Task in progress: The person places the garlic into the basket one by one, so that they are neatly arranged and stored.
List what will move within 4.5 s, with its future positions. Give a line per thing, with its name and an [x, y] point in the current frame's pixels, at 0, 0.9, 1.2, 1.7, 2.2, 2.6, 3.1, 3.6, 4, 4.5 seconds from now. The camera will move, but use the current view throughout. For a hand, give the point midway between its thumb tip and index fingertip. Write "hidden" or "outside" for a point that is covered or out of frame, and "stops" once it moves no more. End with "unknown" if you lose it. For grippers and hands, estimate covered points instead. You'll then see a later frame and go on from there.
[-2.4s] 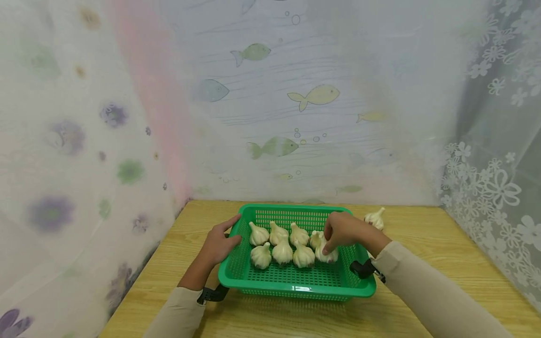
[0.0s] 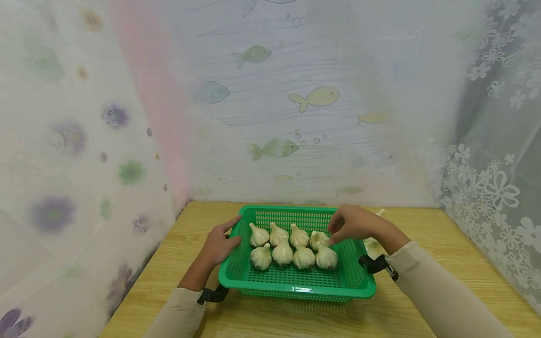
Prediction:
right hand: [325, 238] [363, 211] [373, 218] [373, 237] [374, 244] [371, 246] [369, 248] [368, 249] [366, 250] [369, 246]

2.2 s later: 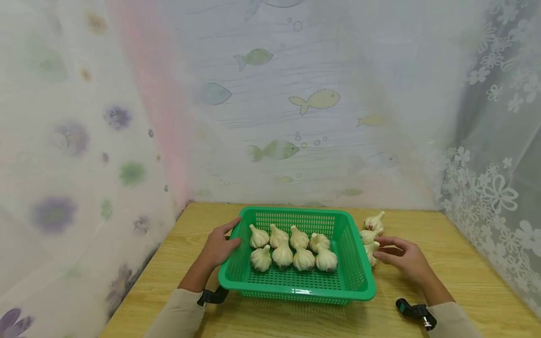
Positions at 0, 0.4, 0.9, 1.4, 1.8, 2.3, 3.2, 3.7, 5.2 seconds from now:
white garlic bulb: [372, 253] [371, 253] [370, 252] [371, 252] [371, 253] [371, 253] [380, 236] [375, 229] [309, 244]
right hand: [374, 246] [370, 248] [369, 250] [367, 251] [365, 252] [368, 248] [381, 230] [374, 228] [303, 245]

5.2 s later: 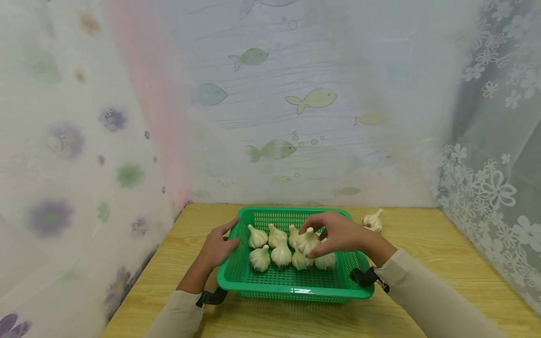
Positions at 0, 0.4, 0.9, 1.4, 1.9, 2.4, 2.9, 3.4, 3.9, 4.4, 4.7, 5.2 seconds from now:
white garlic bulb: [308, 243] [296, 251] [282, 263] [272, 269] [266, 272] [265, 275] [261, 276] stops
right hand: [302, 245] [290, 253] [280, 264] [268, 266] [260, 269] [260, 273] [261, 274] [259, 273] [266, 260] [289, 240] [308, 230] [341, 213]

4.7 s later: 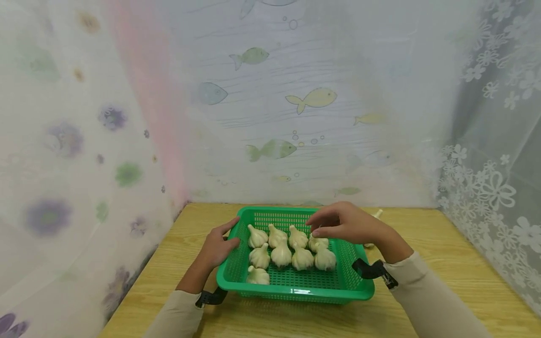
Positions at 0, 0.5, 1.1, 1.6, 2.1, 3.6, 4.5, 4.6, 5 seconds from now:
white garlic bulb: [367, 236] [367, 236] [367, 236] [367, 236] [366, 235] [368, 236] [377, 223] [377, 221] [376, 214]
right hand: [308, 230] [341, 213] [360, 211] [363, 217] [360, 224] [360, 231] [371, 217] [371, 215] [368, 209]

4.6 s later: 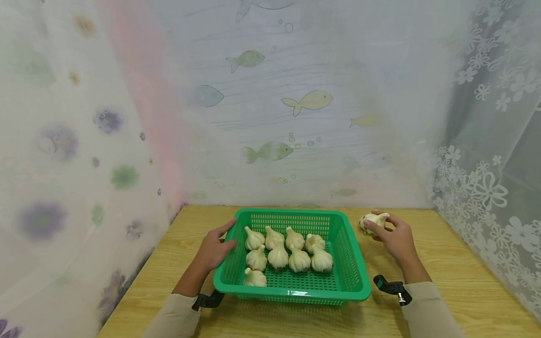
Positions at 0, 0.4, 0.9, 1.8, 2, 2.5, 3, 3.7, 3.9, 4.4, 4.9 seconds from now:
white garlic bulb: [373, 222] [372, 214] [371, 207] [342, 206] [336, 211] [319, 217] [300, 226] [292, 238] [289, 243] [286, 243] [280, 246]
right hand: [367, 216] [364, 210] [363, 202] [330, 204] [324, 210] [306, 218] [289, 227] [281, 240] [278, 244] [275, 245] [279, 248]

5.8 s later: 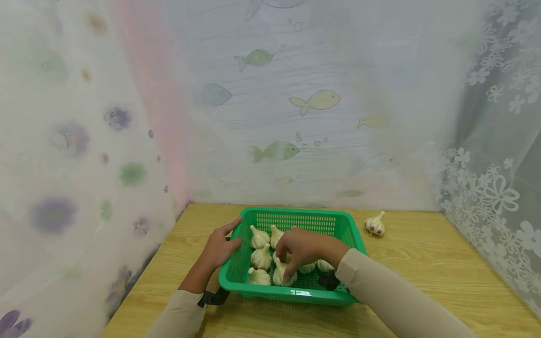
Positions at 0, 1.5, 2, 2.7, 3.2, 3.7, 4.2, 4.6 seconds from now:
right hand: [277, 271] [293, 245] [313, 221] [346, 201] [361, 199] [369, 208] [370, 213] [364, 217]

